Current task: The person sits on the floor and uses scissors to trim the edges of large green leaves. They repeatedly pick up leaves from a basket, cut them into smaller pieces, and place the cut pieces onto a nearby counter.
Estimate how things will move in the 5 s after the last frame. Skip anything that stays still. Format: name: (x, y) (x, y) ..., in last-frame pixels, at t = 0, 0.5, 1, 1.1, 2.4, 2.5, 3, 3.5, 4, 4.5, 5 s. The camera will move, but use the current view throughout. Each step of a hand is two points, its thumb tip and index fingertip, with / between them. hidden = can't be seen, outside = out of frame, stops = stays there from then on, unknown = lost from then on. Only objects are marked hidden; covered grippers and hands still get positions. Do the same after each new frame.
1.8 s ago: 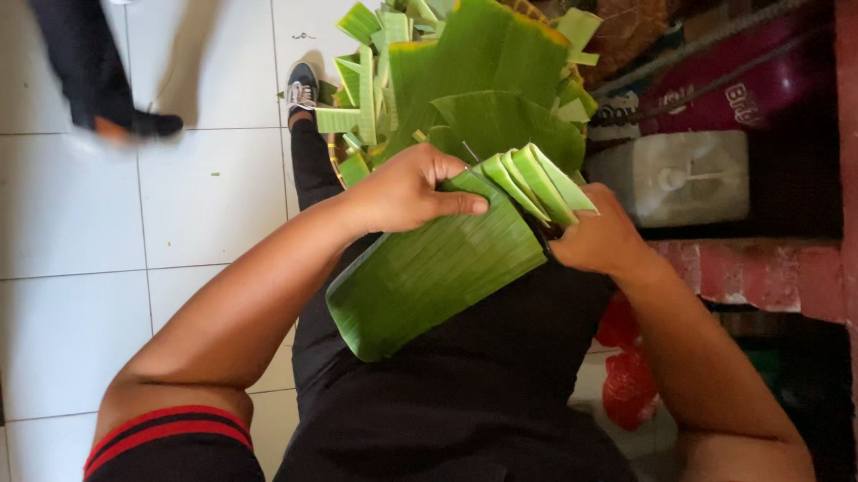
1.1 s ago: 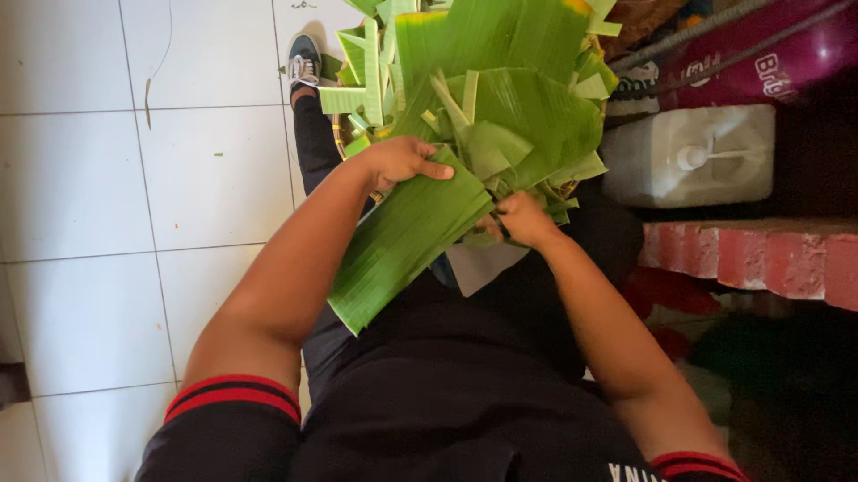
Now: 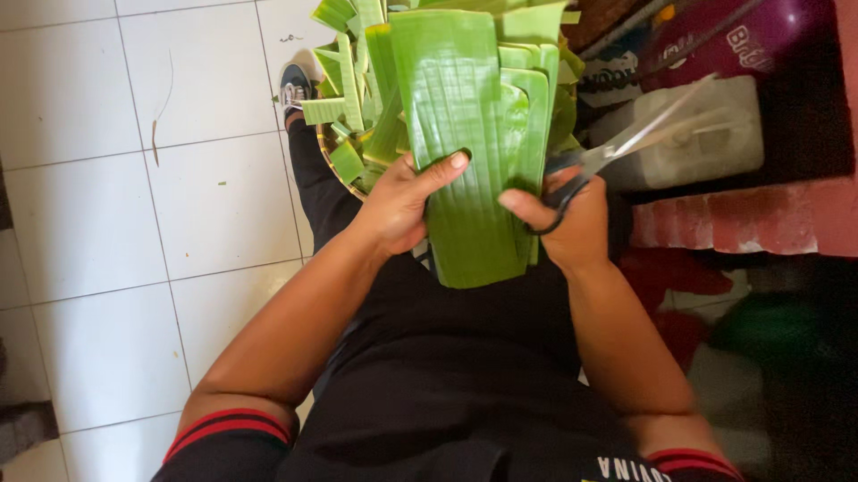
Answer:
stack of green banana leaves: (469, 145) (450, 126) (417, 101) (439, 114) (434, 213) (441, 227) (442, 243) (429, 246) (437, 186) (444, 197) (447, 207)
black-handled scissors: (601, 155) (642, 125) (600, 171) (593, 188) (534, 197) (533, 203) (524, 207) (511, 191) (531, 207) (514, 186) (513, 189)
left hand: (457, 162)/(472, 144) (455, 138)/(439, 108) (448, 134)/(426, 105) (435, 121)/(415, 98) (463, 201)/(448, 189) (471, 208)/(457, 192) (482, 228)/(472, 199) (471, 217)/(451, 186) (448, 129)/(438, 123) (463, 146)/(452, 132) (470, 163)/(460, 147)
right hand: (510, 197)/(514, 170) (624, 153)/(557, 114) (522, 194)/(524, 155) (499, 204)/(510, 178) (555, 251)/(583, 228) (548, 261)/(587, 225) (527, 257)/(533, 215) (521, 223)/(533, 209) (515, 243)/(529, 216) (507, 230)/(533, 222) (514, 230)/(526, 231)

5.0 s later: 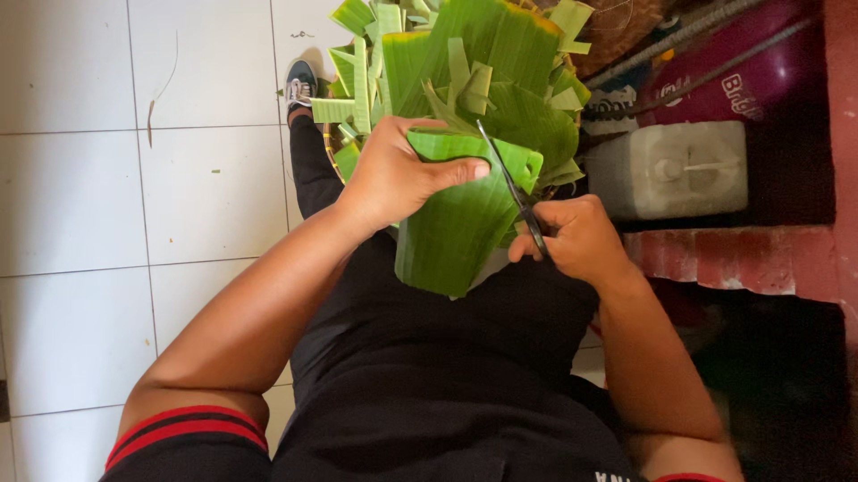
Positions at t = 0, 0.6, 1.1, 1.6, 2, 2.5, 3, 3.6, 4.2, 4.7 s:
stack of green banana leaves: (459, 210) (507, 188) (477, 219) (458, 209) (457, 218) (443, 213) (427, 167) (449, 184) (441, 188) (428, 207)
black-handled scissors: (520, 201) (594, 147) (580, 188) (530, 214) (523, 215) (509, 190) (521, 254) (516, 252) (500, 215) (503, 142)
left hand: (486, 169)/(477, 154) (501, 278)/(529, 273) (481, 165)/(485, 151) (472, 168)/(470, 153) (481, 182)/(478, 174) (470, 178)/(464, 166) (402, 92)/(402, 83) (438, 126)/(434, 110) (445, 138)/(442, 127) (427, 146)/(421, 130)
right hand: (518, 241)/(529, 243) (534, 195)/(520, 168) (515, 247)/(523, 228) (517, 275)/(566, 257) (502, 267)/(547, 254) (498, 234)/(527, 238) (514, 314)/(510, 266) (492, 292)/(520, 268) (477, 258)/(498, 245) (493, 195)/(488, 197)

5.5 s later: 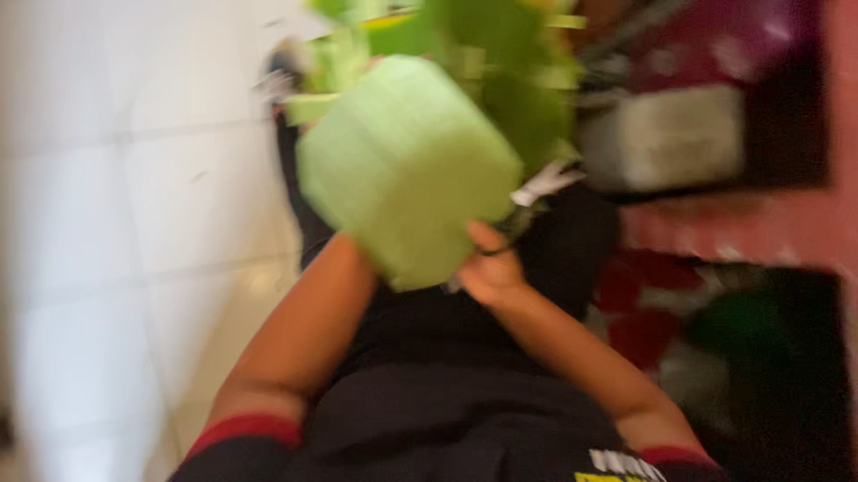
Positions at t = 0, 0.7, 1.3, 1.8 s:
stack of green banana leaves: (406, 171) (622, 118) outside outside
black-handled scissors: (523, 198) (741, 171) outside outside
left hand: (335, 130)/(393, 104) (534, 182)/(538, 135) (464, 178)/(472, 164) (446, 176)/(453, 168)
right hand: (473, 227)/(455, 205) (654, 161)/(646, 127) outside outside

